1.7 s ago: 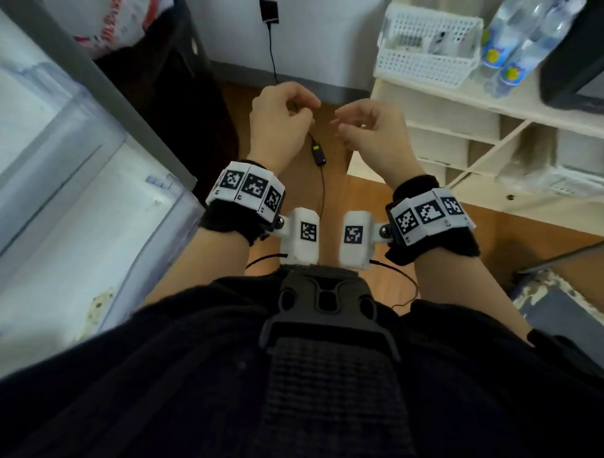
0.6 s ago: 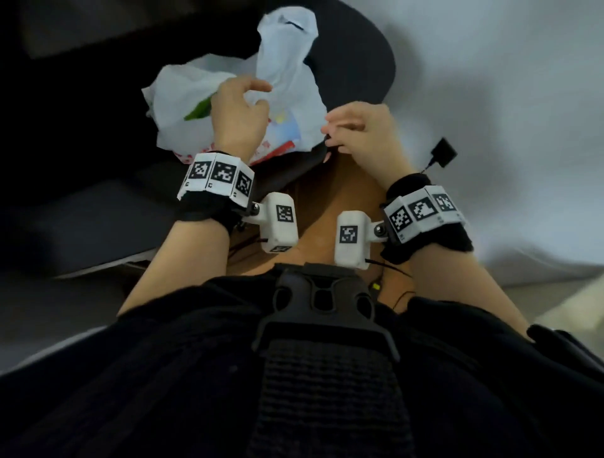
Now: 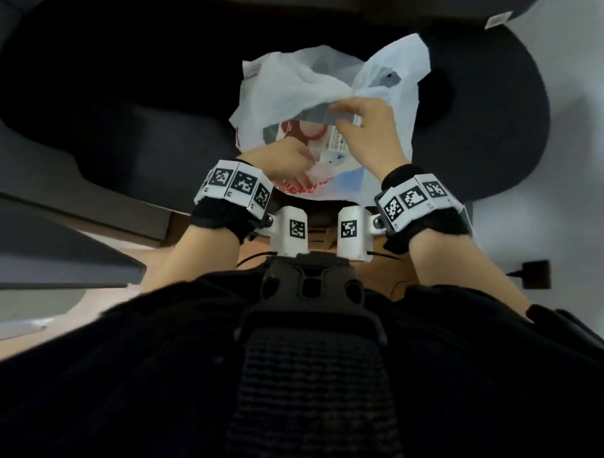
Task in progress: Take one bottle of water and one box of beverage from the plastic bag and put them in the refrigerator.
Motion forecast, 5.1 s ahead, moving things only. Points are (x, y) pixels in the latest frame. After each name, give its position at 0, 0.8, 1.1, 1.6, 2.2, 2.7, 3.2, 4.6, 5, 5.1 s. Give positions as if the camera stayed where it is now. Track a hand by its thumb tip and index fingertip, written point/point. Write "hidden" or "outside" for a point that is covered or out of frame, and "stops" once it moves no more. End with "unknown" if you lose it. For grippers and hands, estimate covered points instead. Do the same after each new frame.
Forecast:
clear water bottle with blue label: (346, 179) (346, 179) (334, 179) (315, 179) (336, 139) (401, 118) (402, 117) (43, 330) outside outside
white and red beverage carton: (313, 138) (313, 138) (313, 138) (313, 138) hidden hidden (324, 130) outside outside outside
white plastic bag with red print: (326, 118) (329, 119) (318, 126) (320, 114) (320, 114) (348, 126) (271, 143) stops
left hand: (305, 168)/(310, 175) (320, 125)/(316, 135) (290, 158)/(273, 152) (268, 165)/(271, 158) (303, 136)/(308, 119) (324, 124)/(325, 110) (325, 138)/(309, 122) outside outside outside
right hand: (343, 122)/(329, 109) (361, 184)/(363, 155) (312, 148)/(319, 139) (319, 194)/(328, 165) (304, 158)/(314, 123) (377, 130)/(399, 96) (381, 116)/(415, 77) outside outside outside

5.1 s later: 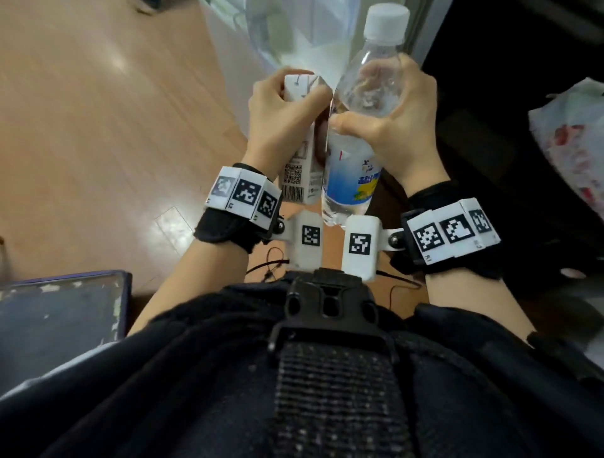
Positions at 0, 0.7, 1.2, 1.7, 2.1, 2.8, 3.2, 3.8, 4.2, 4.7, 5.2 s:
clear water bottle with blue label: (360, 132) (346, 79) (340, 68) (333, 56) (330, 57) (335, 63) (298, 63) (189, 55) outside outside outside
white and red beverage carton: (304, 142) (280, 76) (303, 56) (307, 68) (299, 62) (316, 103) stops
left hand: (327, 91)/(323, 93) (282, 15)/(267, 51) (275, 2)/(272, 26) (304, 34)/(295, 52) (299, 52)/(299, 35) (295, 94)/(330, 91) (288, 77)/(314, 60) (187, 77)/(205, 71) outside outside outside
right hand: (331, 114)/(359, 80) (319, 66)/(344, 41) (333, 60)/(367, 43) (338, 55)/(374, 38) (338, 54)/(374, 37) (343, 57)/(385, 48) (299, 61)/(339, 51) (170, 49)/(208, 28) outside outside outside

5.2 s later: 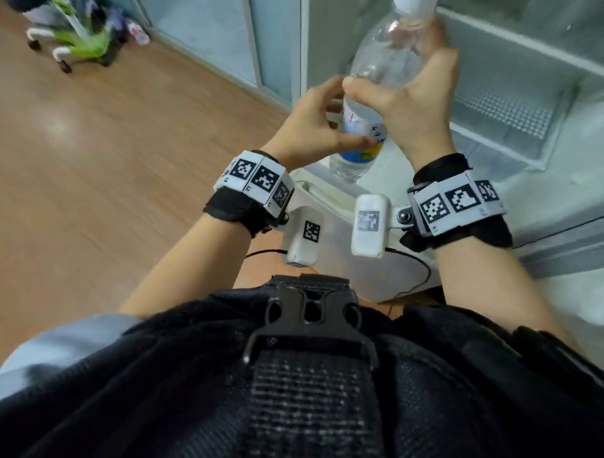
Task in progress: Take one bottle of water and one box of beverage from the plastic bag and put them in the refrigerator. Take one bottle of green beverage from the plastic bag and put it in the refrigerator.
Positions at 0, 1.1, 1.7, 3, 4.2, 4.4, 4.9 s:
clear water bottle with blue label: (376, 94) outside outside outside hidden hidden hidden
left hand: (372, 143)/(363, 101) outside outside outside outside outside outside
right hand: (351, 75)/(387, 43) outside (538, 2)/outside outside outside outside outside

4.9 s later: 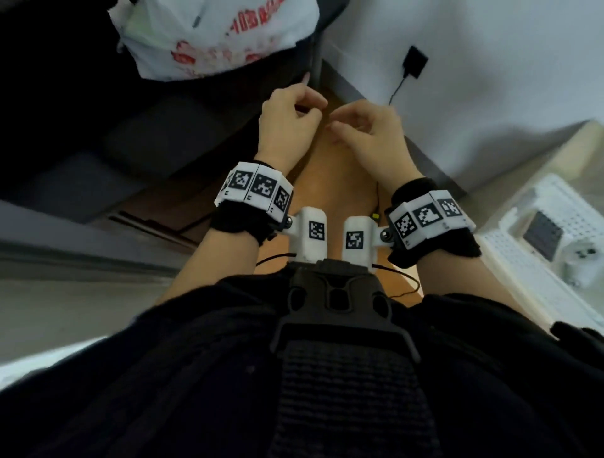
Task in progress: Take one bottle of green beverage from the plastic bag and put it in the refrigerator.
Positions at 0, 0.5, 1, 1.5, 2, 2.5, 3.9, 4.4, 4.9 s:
green beverage bottle with white cap: hidden hidden (169, 4) (159, 19) (170, 32) (167, 17) outside outside outside
white plastic bag with red print: (217, 36) (217, 36) (218, 18) (196, 14) outside outside outside hidden hidden
left hand: (315, 110)/(327, 104) outside (170, 17)/(156, 4) (174, 36)/(135, 31) (174, 52)/(142, 33) (177, 63)/(140, 33) outside outside unknown
right hand: (333, 124)/(330, 115) outside outside/(211, 2) (177, 6)/(174, 4) outside/(188, 20) outside outside (139, 446)/outside outside

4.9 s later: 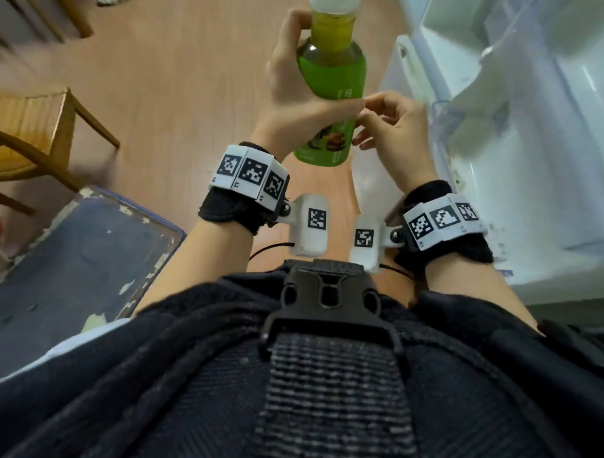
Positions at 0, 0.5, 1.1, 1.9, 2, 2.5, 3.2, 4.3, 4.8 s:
green beverage bottle with white cap: (330, 93) outside outside outside outside outside outside outside hidden
left hand: (361, 101)/(323, 43) outside outside outside outside outside (504, 0)/outside outside (418, 57)/(416, 69)
right hand: (360, 116)/(354, 113) outside outside outside outside outside outside outside (396, 62)/(407, 64)

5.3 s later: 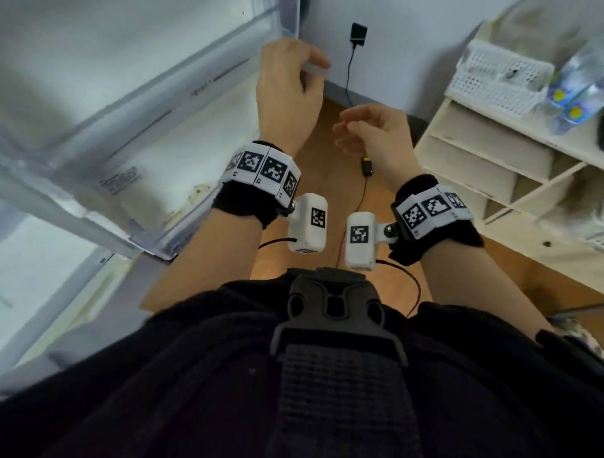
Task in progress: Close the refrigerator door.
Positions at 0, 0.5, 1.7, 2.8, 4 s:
gray refrigerator door with clear shelves: (160, 104) (144, 90) (190, 263) outside outside
left hand: (307, 74)/(320, 70) outside (376, 304)/(366, 283) outside outside
right hand: (353, 122)/(340, 118) (347, 49)/(336, 47) (374, 201)/(370, 206) outside outside

